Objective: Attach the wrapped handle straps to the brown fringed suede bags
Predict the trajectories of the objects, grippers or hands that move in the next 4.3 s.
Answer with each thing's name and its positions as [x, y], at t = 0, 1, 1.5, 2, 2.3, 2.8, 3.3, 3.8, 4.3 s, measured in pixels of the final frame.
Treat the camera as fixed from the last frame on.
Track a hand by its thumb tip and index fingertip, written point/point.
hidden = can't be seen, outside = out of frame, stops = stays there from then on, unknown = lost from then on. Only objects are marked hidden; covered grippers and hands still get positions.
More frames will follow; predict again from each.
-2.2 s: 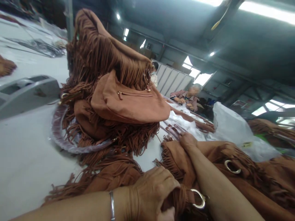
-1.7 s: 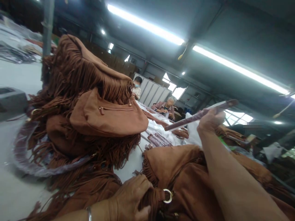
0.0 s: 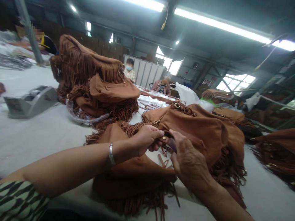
brown fringed suede bag: [129, 175] [123, 163] [127, 165] [126, 180] [126, 180] [126, 179] [126, 181] stops
plastic-wrapped handle strap: [172, 145] [163, 166] [168, 161] [176, 167] [177, 172] [180, 167] [178, 165] [178, 164] [178, 168]
left hand: [165, 131]/[162, 138] [157, 127]/[156, 125] [157, 135]/[157, 129] [162, 140]/[163, 132] [161, 141]/[160, 136] [161, 142]/[157, 139] stops
right hand: [172, 149]/[169, 132] [159, 138]/[156, 142] [163, 135]/[161, 141] [167, 135]/[165, 132] [165, 138]/[163, 138] [173, 135]/[171, 140] [166, 140]/[164, 148] [163, 142]/[162, 145] [159, 145]/[158, 148]

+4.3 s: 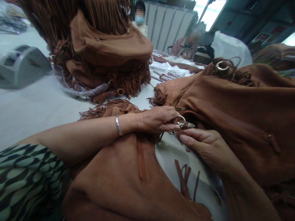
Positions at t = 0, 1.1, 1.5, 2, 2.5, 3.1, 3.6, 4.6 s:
plastic-wrapped handle strap: [216, 183] [218, 187] [217, 188] [216, 188] [211, 185] [204, 188] [202, 185] [208, 182]
left hand: [179, 129]/[177, 124] [178, 135]/[175, 128] [175, 134]/[173, 126] [173, 128]/[172, 121] [173, 128]/[172, 122] [171, 131]/[168, 127] [172, 133]/[166, 130] [173, 138]/[170, 132]
right hand: [179, 136]/[176, 138] [178, 139]/[174, 140] [177, 140]/[174, 142] [178, 136]/[175, 142] [177, 135]/[173, 139] [175, 133]/[177, 142] [175, 134]/[178, 139] [180, 138]/[184, 143]

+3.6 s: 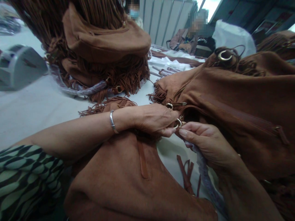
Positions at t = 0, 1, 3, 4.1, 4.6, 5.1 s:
brown fringed suede bag: [127, 176] [127, 178] [119, 174] [127, 183] stops
plastic-wrapped handle strap: [207, 181] [214, 178] [203, 159] [209, 177] [206, 177] [203, 173]
left hand: [174, 129]/[168, 126] [175, 134]/[172, 128] [188, 138]/[179, 132] [185, 141]/[177, 129] [182, 137]/[176, 130] [181, 132]/[177, 128]
right hand: [177, 130]/[180, 135] [182, 134]/[187, 139] [182, 137]/[181, 144] [189, 131]/[194, 138] [186, 129]/[190, 135] [188, 126]/[190, 134]

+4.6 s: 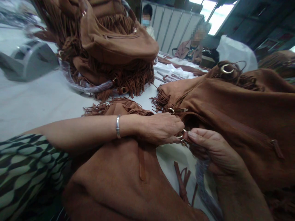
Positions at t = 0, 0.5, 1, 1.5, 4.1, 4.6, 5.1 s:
brown fringed suede bag: [124, 181] [126, 180] [125, 181] [124, 184] hidden hidden [160, 190]
plastic-wrapped handle strap: [201, 181] [199, 177] [204, 180] [200, 176] hidden hidden [257, 142]
left hand: [182, 141]/[176, 134] [181, 137]/[177, 132] [180, 140]/[175, 136] [179, 149]/[178, 139] unknown

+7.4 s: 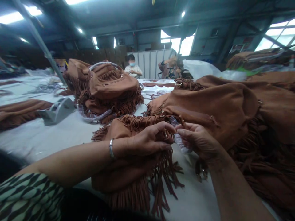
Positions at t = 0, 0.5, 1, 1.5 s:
brown fringed suede bag: [127, 167] [127, 155] [129, 160] [127, 159]
plastic-wrapped handle strap: [179, 138] [169, 122] [168, 125] [167, 120]
left hand: [172, 146]/[174, 133] [165, 143]/[167, 114] [164, 141]/[169, 120] [165, 135]/[168, 123]
right hand: [176, 129]/[176, 130] [169, 133]/[170, 134] [172, 130]/[174, 132] [166, 130]/[170, 131]

